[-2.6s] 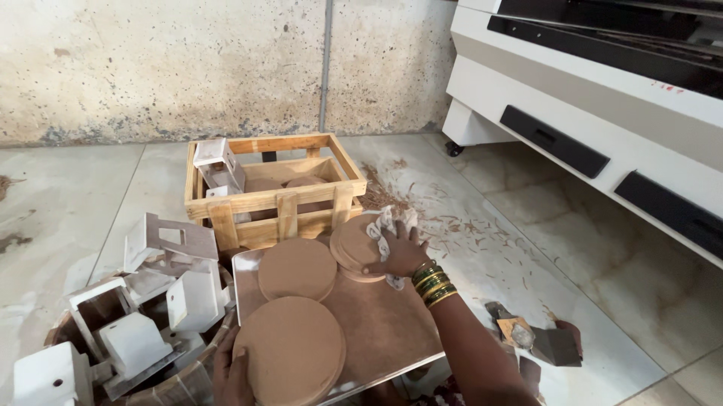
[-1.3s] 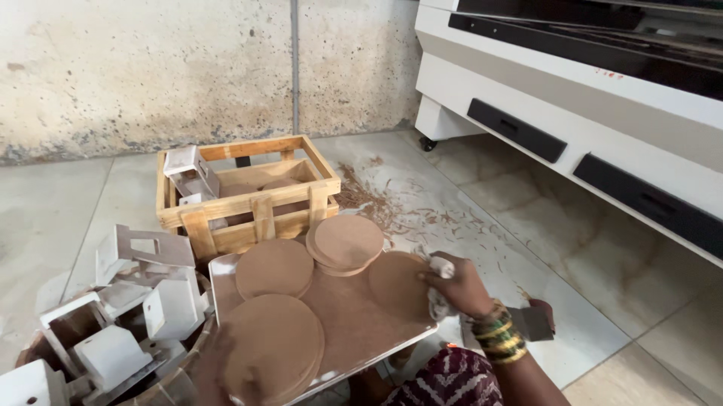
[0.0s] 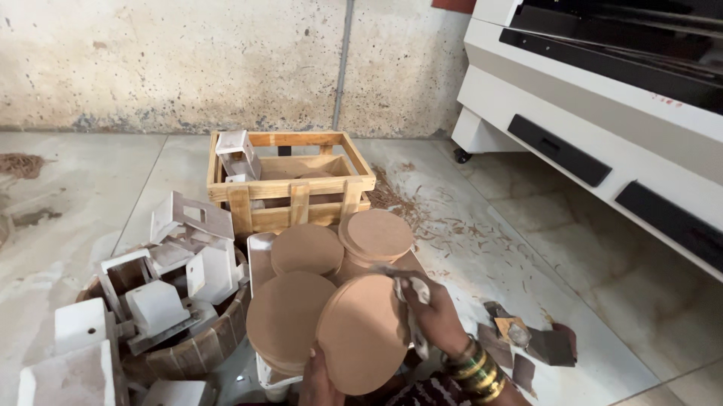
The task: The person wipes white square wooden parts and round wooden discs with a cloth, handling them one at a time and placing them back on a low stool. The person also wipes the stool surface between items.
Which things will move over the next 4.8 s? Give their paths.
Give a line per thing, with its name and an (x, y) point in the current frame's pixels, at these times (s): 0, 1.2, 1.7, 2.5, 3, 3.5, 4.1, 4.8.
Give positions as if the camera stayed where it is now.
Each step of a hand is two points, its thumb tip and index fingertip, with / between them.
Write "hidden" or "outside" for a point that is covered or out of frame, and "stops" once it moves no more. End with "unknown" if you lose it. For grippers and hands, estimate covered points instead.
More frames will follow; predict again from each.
crumpled white cloth: (415, 307) (360, 283) (408, 306) (357, 352) (374, 351) (334, 269) (292, 242) (342, 299)
round brown wooden disc: (363, 333) (350, 352) (266, 318) (291, 321) (308, 334) (242, 339) (212, 339) (251, 300)
stack of brown wooden discs: (289, 323) (289, 323) (289, 323) (296, 337) (309, 343) (265, 334) (235, 329) (258, 315)
round brown wooden disc: (306, 250) (306, 250) (306, 250) (306, 250) (306, 250) (306, 250) (312, 268) (359, 326)
left hand: (306, 341)/(329, 317) (314, 353)/(320, 329) (234, 329)/(212, 314) (239, 323)/(255, 308) (266, 328)/(240, 315) (200, 347)/(212, 328) (182, 335)/(197, 322) (227, 304)/(212, 294)
right hand: (402, 289)/(393, 275) (363, 320)/(355, 293) (400, 303)/(404, 296) (333, 320)/(331, 294) (351, 327)/(339, 298) (325, 244)/(319, 244) (276, 253)/(286, 236) (334, 313)/(334, 296)

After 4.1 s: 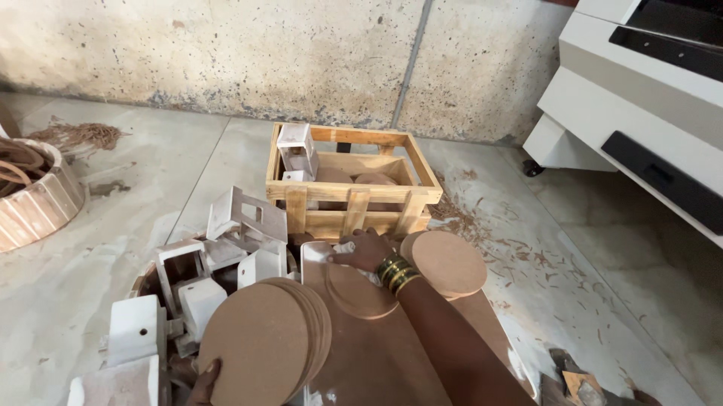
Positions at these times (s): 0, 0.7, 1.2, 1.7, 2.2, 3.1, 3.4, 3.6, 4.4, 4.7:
crumpled white cloth: (346, 250) (395, 326) (395, 322) (416, 327) (469, 333) (483, 358) (445, 400) (469, 353) (438, 398) (469, 376)
round brown wooden disc: (255, 344) (299, 309) (362, 261) (368, 254) stops
stack of brown wooden discs: (279, 338) (305, 327) (365, 280) (369, 275) stops
round brown wooden disc: (364, 282) (413, 363) (411, 364) (414, 369) (416, 361) (444, 364) (453, 373) outside outside outside
left hand: (227, 337)/(242, 321) (275, 312)/(260, 295) (343, 246)/(317, 230) (332, 238)/(303, 225) outside/(392, 330) (419, 365)/(388, 331) (403, 367)/(424, 354) (410, 391)/(425, 371) (377, 381)/(400, 361) (371, 389)/(384, 368)
right hand: (329, 261)/(339, 242) (386, 341)/(387, 321) (389, 330)/(388, 312) (412, 328)/(407, 308) (486, 324)/(479, 305) (493, 337)/(484, 320) outside/(442, 383) (454, 367)/(466, 341) outside (464, 351)/(453, 333)

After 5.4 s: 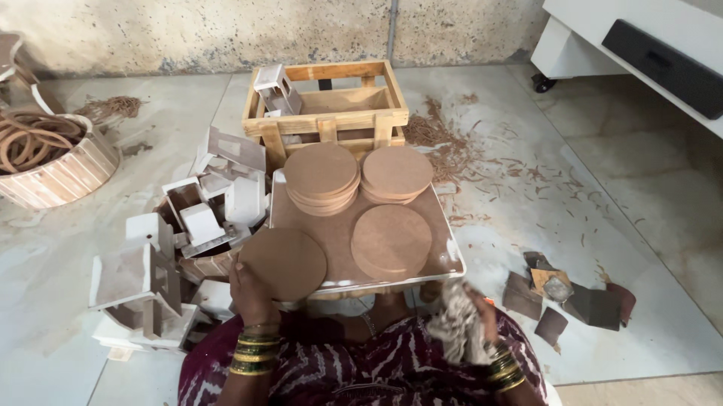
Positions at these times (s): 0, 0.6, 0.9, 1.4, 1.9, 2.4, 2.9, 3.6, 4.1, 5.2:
crumpled white cloth: (458, 323) (438, 333) (437, 335) (453, 307) (402, 264) (464, 306) (382, 290) (457, 318) (452, 318) (452, 315)
round brown wooden disc: (281, 264) (309, 251) (309, 251) (309, 251) (309, 251) (309, 251) (309, 251) (309, 251) hidden hidden
round brown wooden disc: (391, 238) (391, 238) (397, 234) (402, 245) (395, 318) (404, 319) (412, 308) (292, 252) (301, 253) (312, 248)
left hand: (237, 259)/(241, 244) (404, 273)/(391, 235) (424, 272)/(398, 215) (395, 268)/(377, 226) (355, 290)/(390, 282) (376, 300)/(407, 294) (359, 287)/(378, 282) (254, 249)/(243, 236) (267, 257)/(252, 241) (333, 257)/(289, 230)
right hand: (461, 284)/(442, 289) (428, 291)/(410, 287) (433, 292)/(413, 290) (478, 277)/(438, 273) (391, 291)/(389, 261) (459, 303)/(455, 291) (381, 331)/(370, 289) (455, 291)/(445, 282) (445, 299)/(435, 284) (444, 294)/(433, 280)

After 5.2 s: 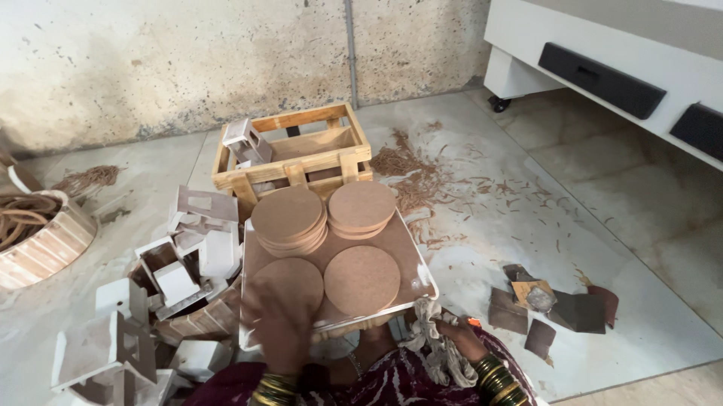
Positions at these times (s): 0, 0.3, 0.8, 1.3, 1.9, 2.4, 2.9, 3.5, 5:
crumpled white cloth: (437, 342) (438, 339) (443, 332) (404, 296) (437, 336) (384, 297) (422, 364) (417, 368) (415, 364)
round brown wooden disc: (361, 280) (363, 277) (349, 296) (390, 342) (376, 345) (383, 359) (366, 304) (368, 285) (365, 277)
left hand: (309, 299)/(261, 278) (391, 314)/(373, 270) (330, 297)/(329, 293) (353, 319)/(375, 319) (339, 323)/(365, 317) (345, 324)/(364, 310) (344, 308)/(327, 290) (352, 318)/(361, 281) (316, 314)/(255, 285)
right hand: (426, 321)/(414, 307) (426, 310)/(415, 304) (448, 297)/(444, 286) (397, 319)/(394, 288) (452, 302)/(433, 288) (387, 326)/(376, 291) (414, 355)/(406, 341) (410, 354)/(403, 339) (406, 354)/(403, 339)

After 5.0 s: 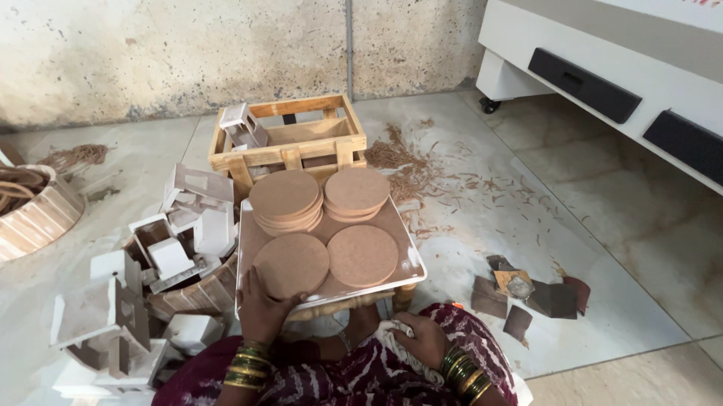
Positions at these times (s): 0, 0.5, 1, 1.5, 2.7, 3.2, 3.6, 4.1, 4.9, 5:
crumpled white cloth: (401, 343) (416, 333) (431, 322) (421, 325) (376, 176) (360, 194) (359, 192) (396, 206) (342, 252) (366, 229)
round brown wooden disc: (357, 188) (357, 188) (357, 188) (357, 188) (357, 188) (357, 188) (354, 193) (371, 180) (358, 293) (354, 292)
left hand: (309, 293)/(249, 263) (312, 293)/(251, 254) (312, 291)/(254, 250) (299, 298)/(243, 258) (313, 297)/(271, 269) (311, 293)/(271, 265) (315, 292)/(273, 264) (314, 289)/(276, 260) (310, 288)/(340, 278) (314, 295)/(342, 281)
right hand: (393, 333)/(390, 320) (404, 306)/(400, 288) (430, 296)/(417, 280) (415, 289)/(405, 279) (375, 169)/(378, 158) (359, 234)/(343, 192) (364, 229)/(346, 192) (385, 195)/(395, 174) (343, 287)/(331, 263) (365, 265)/(358, 235)

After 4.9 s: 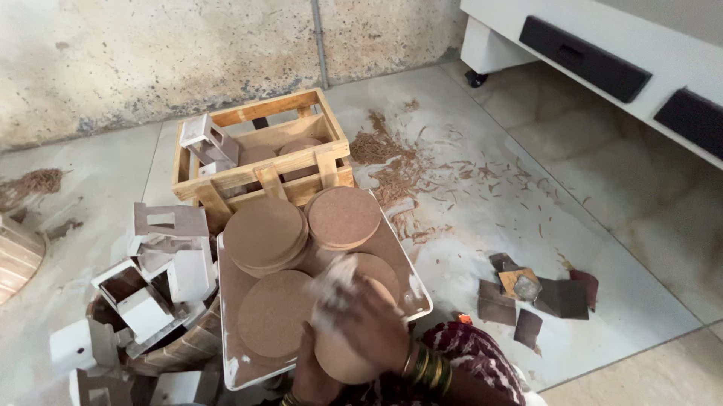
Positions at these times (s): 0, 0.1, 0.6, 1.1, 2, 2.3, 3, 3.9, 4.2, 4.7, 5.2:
crumpled white cloth: (334, 286) (357, 254) (389, 294) (358, 277) (376, 297) (311, 334) (408, 274) (404, 283) (400, 286) (400, 289) (399, 292)
round brown wooden disc: (357, 334) (352, 334) (321, 332) (328, 349) (312, 332) (333, 341) (271, 319) (278, 313) stops
left hand: (304, 326)/(335, 306) (309, 334)/(337, 309) (286, 330)/(317, 306) (312, 353)/(317, 311) (280, 328)/(279, 307) (291, 318)/(305, 297) (236, 314)/(233, 300) (321, 333)/(299, 289) (327, 324)/(306, 284) (324, 309)/(316, 277) (322, 308)/(313, 278)
right hand: (340, 325)/(323, 303) (361, 295)/(349, 264) (390, 301)/(387, 279) (364, 308)/(358, 279) (395, 320)/(373, 301) (337, 358)/(313, 341) (412, 268)/(405, 252) (411, 276)/(403, 261) (409, 278)/(402, 263) (406, 280)/(399, 268) (405, 282)/(399, 268)

